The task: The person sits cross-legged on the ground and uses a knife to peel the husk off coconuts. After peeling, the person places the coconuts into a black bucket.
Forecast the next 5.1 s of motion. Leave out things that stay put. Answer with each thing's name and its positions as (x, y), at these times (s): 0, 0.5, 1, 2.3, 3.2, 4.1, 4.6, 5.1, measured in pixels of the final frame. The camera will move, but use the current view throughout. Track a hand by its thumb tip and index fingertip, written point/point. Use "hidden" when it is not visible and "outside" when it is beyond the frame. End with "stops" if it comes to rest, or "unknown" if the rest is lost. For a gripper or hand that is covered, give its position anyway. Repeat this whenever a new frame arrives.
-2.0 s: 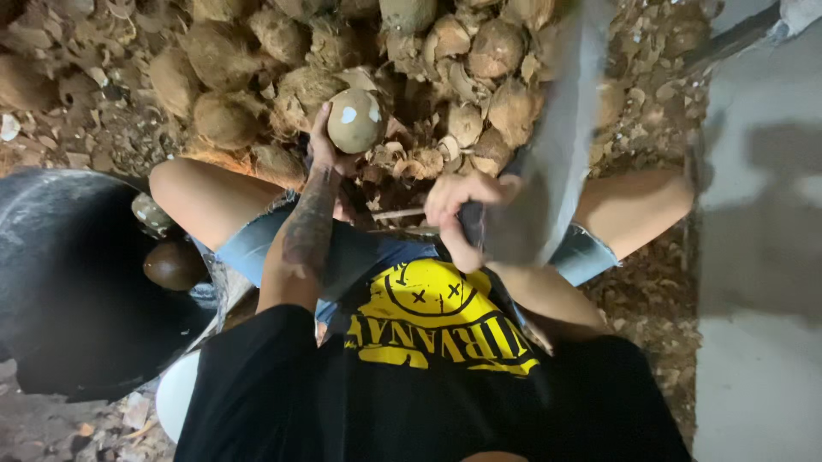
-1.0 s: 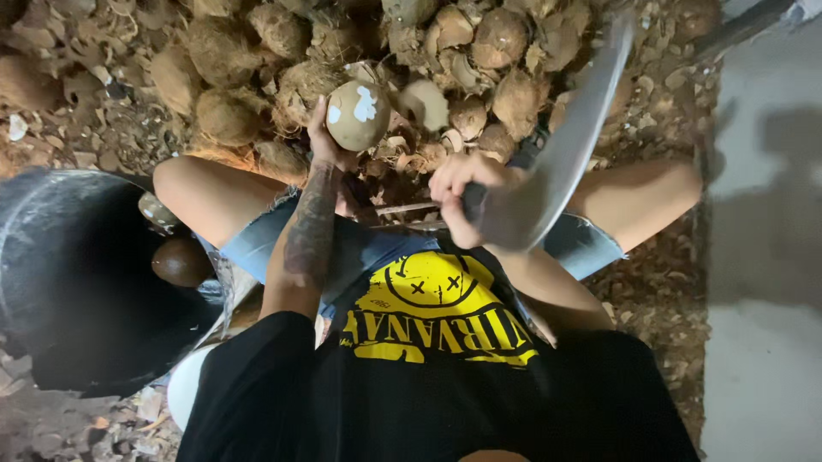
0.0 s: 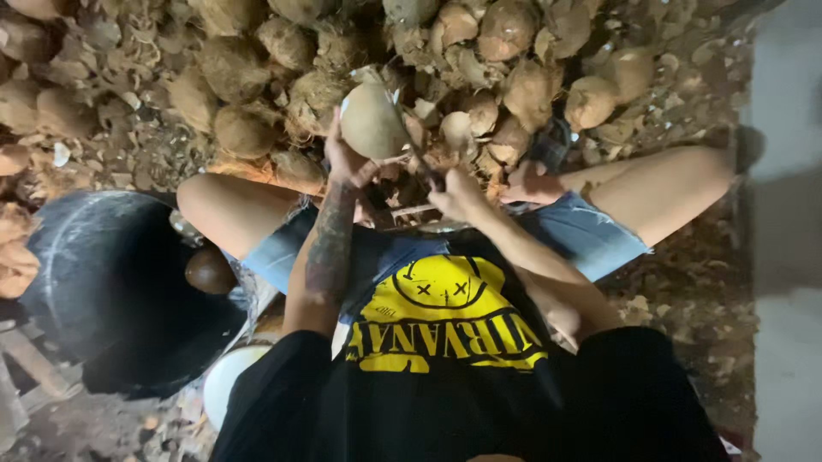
curved knife: (414, 144) (423, 155) (405, 155) (445, 131) (453, 69) (435, 107) stops
smooth peeled coconut: (372, 121) (362, 113) (365, 121) (349, 114) (375, 111) (287, 62) (154, 164) (210, 239)
large black bucket: (135, 293) (135, 293) (135, 293) (135, 293) (135, 293) (135, 293) (179, 264) (209, 244)
left hand: (337, 109)/(375, 108) (329, 108)/(363, 99) (331, 109)/(361, 103) (302, 120)/(334, 102) (322, 109)/(345, 104) (222, 84)/(256, 64) unknown
right hand: (424, 198)/(440, 204) (430, 199)/(435, 220) (418, 198)/(426, 203) (451, 168)/(452, 177) (475, 87)/(483, 62) (332, 2)/outside (106, 209)/(76, 161) (166, 276)/(164, 240)

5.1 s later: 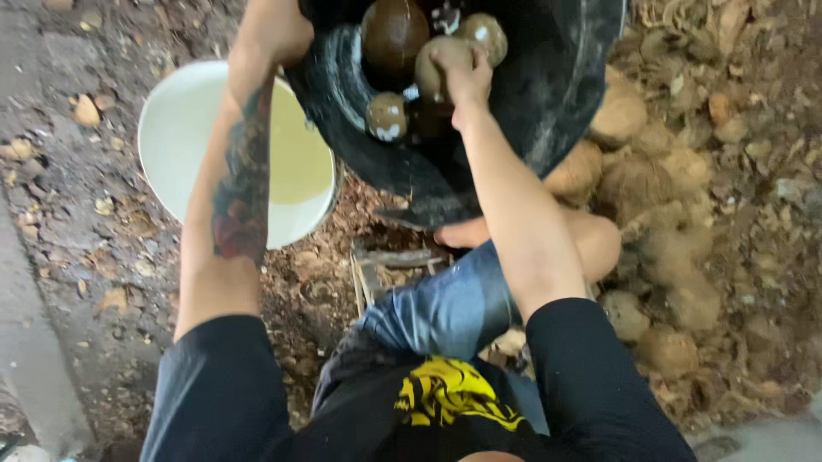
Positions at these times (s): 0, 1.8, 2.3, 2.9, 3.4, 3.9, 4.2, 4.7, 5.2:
curved knife: (533, 319) (533, 319) (557, 322) (559, 307) (565, 296) (551, 340) (507, 425) (468, 436) outside
smooth peeled coconut: (443, 69) (430, 48) stops
hairy brown coconut: (561, 216) (561, 216) (561, 216) (561, 216) (577, 210) (576, 204) (585, 213) (620, 262) (599, 295)
large black bucket: (450, 90) hidden hidden (454, 16) stops
right hand: (433, 52)/(466, 39) (580, 36)/(572, 33) (567, 341)/(572, 340) (539, 339)/(553, 337) (530, 321)/(559, 316) (524, 358)/(528, 353) (492, 418)/(495, 417) (464, 430)/(463, 429) (548, 449)/(556, 455)

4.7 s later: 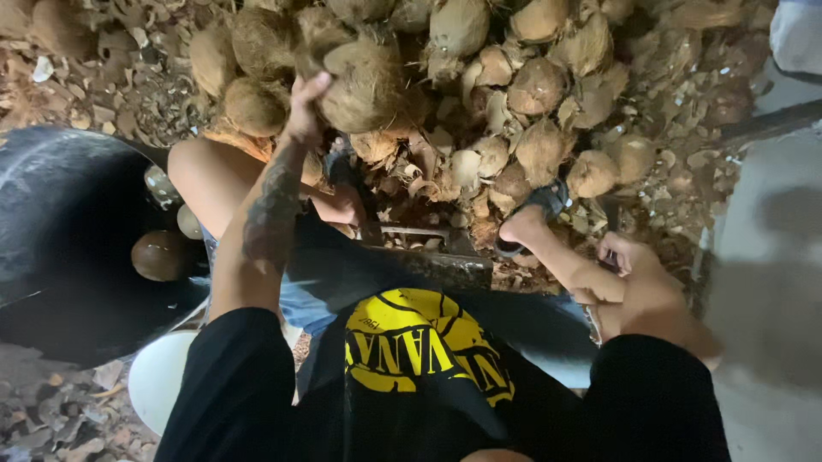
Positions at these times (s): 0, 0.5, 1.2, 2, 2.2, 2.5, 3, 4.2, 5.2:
curved knife: (614, 254) (684, 150) (444, 177) (441, 179) (443, 166) (487, 144) (463, 136) (769, 179) (668, 160)
hairy brown coconut: (360, 86) (386, 121) (397, 150) (393, 134) (393, 139) (407, 162) (399, 190) (392, 158) (389, 133)
left hand: (321, 72)/(325, 53) (345, 104)/(363, 65) (364, 126)/(389, 126) (350, 116)/(369, 111) (346, 114)/(370, 109) (375, 120)/(400, 116) (412, 180)/(430, 154) (356, 142)/(383, 129) (354, 113)/(366, 100)
right hand: (598, 260)/(603, 258) (612, 187)/(622, 180) (431, 216)/(430, 236) (428, 197)/(423, 202) (430, 194)/(421, 209) (438, 162)/(450, 164) (426, 188)/(436, 174) outside (612, 154)/(629, 147)

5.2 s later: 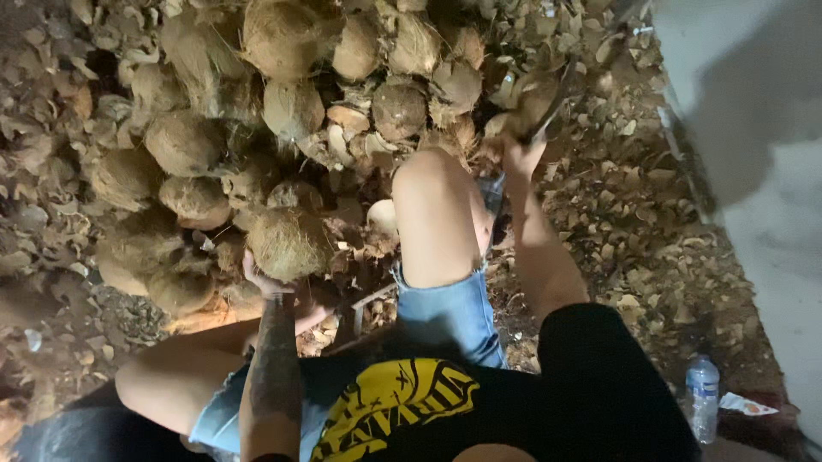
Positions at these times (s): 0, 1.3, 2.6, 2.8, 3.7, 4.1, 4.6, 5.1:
curved knife: (555, 103) (505, 14) (340, 270) (394, 310) (321, 280) (356, 277) (351, 284) (334, 278)
hairy brown coconut: (290, 244) (248, 244) (291, 257) (288, 257) (278, 257) (267, 293) (294, 259) (292, 261)
left hand: (248, 251)/(257, 224) (181, 279)/(219, 220) (245, 269)/(270, 238) (244, 267)/(271, 237) (238, 274)/(267, 235) (291, 336)/(220, 295) (250, 267)/(276, 239) (247, 270)/(267, 240)
right hand: (501, 127)/(511, 113) outside (362, 311)/(384, 335) (358, 350)/(373, 351) (352, 327)/(364, 341) (372, 300)/(382, 322) (364, 313)/(384, 341) (354, 307)/(382, 326)

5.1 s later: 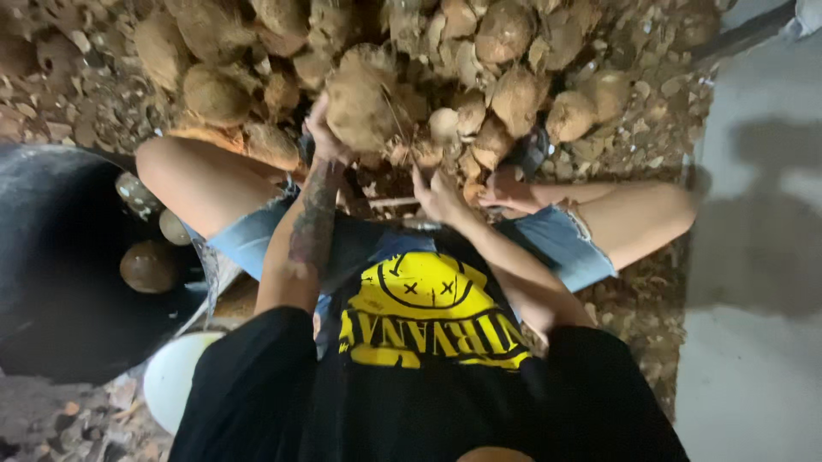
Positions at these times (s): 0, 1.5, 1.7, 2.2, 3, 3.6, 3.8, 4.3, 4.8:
curved knife: (403, 139) (459, 164) (436, 171) (456, 167) (398, 138) (426, 126) (441, 142) (414, 155) (433, 142)
hairy brown coconut: (365, 108) (367, 93) (357, 102) (356, 88) (355, 106) (353, 104) (346, 102) (355, 103) (347, 102)
left hand: (324, 89)/(350, 76) (325, 84)/(355, 68) (320, 85)/(347, 74) (310, 75)/(338, 64) (314, 90)/(338, 77) (306, 89)/(337, 72) (310, 80)/(341, 67) (310, 74)/(340, 66) (305, 88)/(345, 69)
right hand: (408, 175)/(422, 207) (439, 239)/(452, 166) (406, 179)/(409, 189) (438, 183)/(431, 197) (399, 177)/(408, 183) (414, 182)/(412, 182) (435, 180)/(436, 187) (408, 195)/(418, 211) (401, 182)/(410, 172)

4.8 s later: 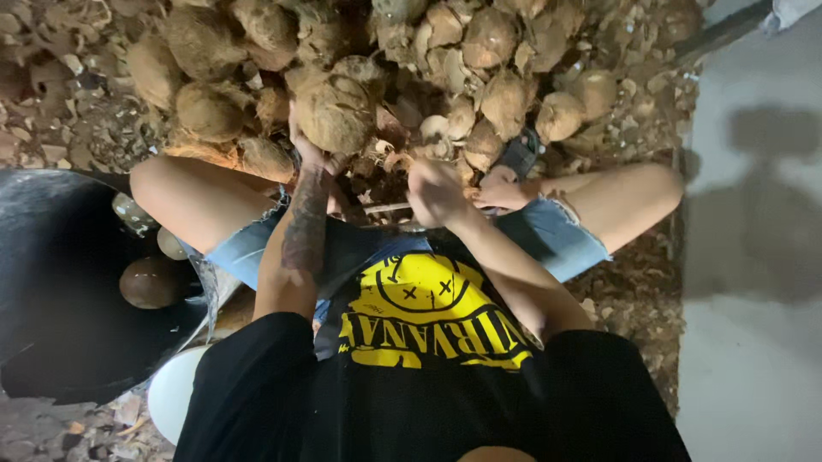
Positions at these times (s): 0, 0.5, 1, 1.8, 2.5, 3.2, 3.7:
curved knife: (421, 148) (478, 133) (461, 110) (427, 115) (397, 150) (406, 155) (525, 249)
left hand: (293, 101)/(331, 81) (296, 104)/(336, 90) (287, 84)/(324, 71) (296, 94)/(330, 80) (304, 94)/(335, 81) (287, 89)/(307, 75) (303, 105)/(332, 88)
right hand: (392, 188)/(400, 178) (418, 181)/(422, 199) (424, 172)/(425, 202) (397, 178)/(412, 179) (396, 204)/(408, 227) (402, 211)/(415, 221) (422, 213)/(422, 215)

